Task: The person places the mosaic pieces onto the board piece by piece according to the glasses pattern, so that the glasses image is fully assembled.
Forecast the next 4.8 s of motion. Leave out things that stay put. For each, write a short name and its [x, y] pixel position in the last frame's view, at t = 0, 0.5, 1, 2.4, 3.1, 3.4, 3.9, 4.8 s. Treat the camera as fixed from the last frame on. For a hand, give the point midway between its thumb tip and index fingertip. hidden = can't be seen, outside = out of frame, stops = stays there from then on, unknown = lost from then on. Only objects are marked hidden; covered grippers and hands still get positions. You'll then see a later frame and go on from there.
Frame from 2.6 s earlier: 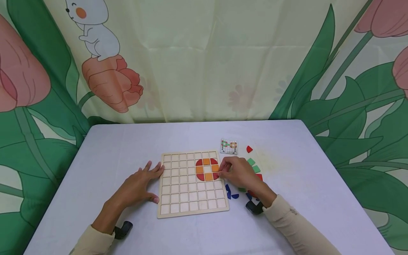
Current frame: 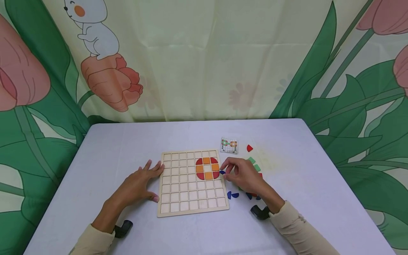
blue semicircle tile: [222, 172] [220, 177] [218, 182] stops
right hand: [224, 175] [220, 178] [219, 182] [223, 184] [231, 197] [232, 199] [228, 192] [223, 189]

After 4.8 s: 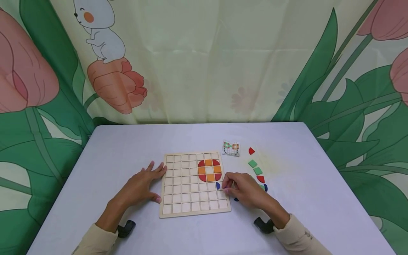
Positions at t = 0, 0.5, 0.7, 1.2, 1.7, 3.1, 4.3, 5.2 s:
blue semicircle tile: [226, 191] [225, 194] [224, 196] [222, 197] [219, 196] stops
blue semicircle tile: [237, 199] [237, 199] hidden hidden hidden [234, 196] [218, 204] [214, 208]
right hand: [225, 191] [223, 192] [223, 193] [221, 194] [220, 195] [237, 199] [219, 206] [215, 209]

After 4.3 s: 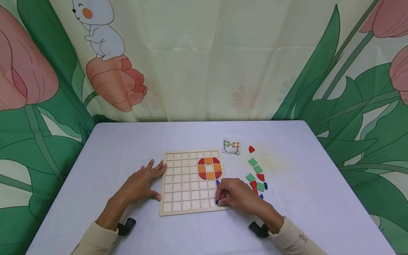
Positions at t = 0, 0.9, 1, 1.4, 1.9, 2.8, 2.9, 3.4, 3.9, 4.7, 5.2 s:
green square tile: [251, 178] [251, 178] [251, 178] [251, 178] [251, 178] [251, 178] [250, 177] [248, 178] [245, 180] [222, 176] [207, 172]
right hand: [219, 204] [215, 206] [215, 206] [216, 203] [228, 191] [248, 180] [249, 180] [249, 181] [247, 181] [224, 175] [210, 172]

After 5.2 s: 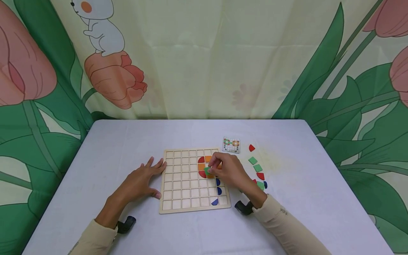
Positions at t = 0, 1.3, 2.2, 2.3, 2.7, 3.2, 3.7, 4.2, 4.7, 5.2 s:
green square tile: [208, 171] [193, 167] stops
green square tile: [243, 187] [243, 187] [243, 187] [243, 187] [241, 187] [236, 187] [231, 183] [220, 180] [208, 177] [196, 174]
right hand: [211, 171] [198, 169] [229, 177] [233, 180] [242, 187] [239, 188] [235, 183] [223, 179] [212, 177] [199, 172]

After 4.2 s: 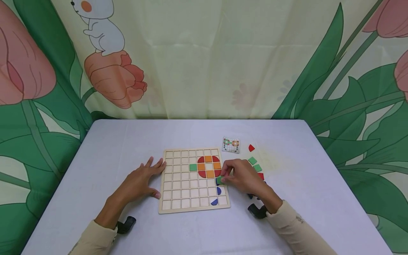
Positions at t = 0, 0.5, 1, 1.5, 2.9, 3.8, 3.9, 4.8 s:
green square tile: [220, 181] [208, 178] [196, 174] [186, 167] stops
right hand: [223, 180] [212, 178] [199, 172] [189, 166] [223, 164] [252, 149] [253, 148] [258, 151]

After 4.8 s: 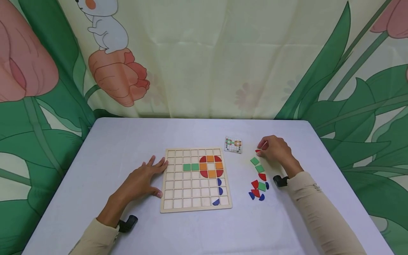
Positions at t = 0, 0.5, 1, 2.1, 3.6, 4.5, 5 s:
red quarter-circle tile: [258, 151] [256, 152] [241, 151] [192, 156] [186, 160] stops
right hand: [261, 151] [259, 153] [243, 152] [194, 157] [196, 160] [240, 158] [256, 161]

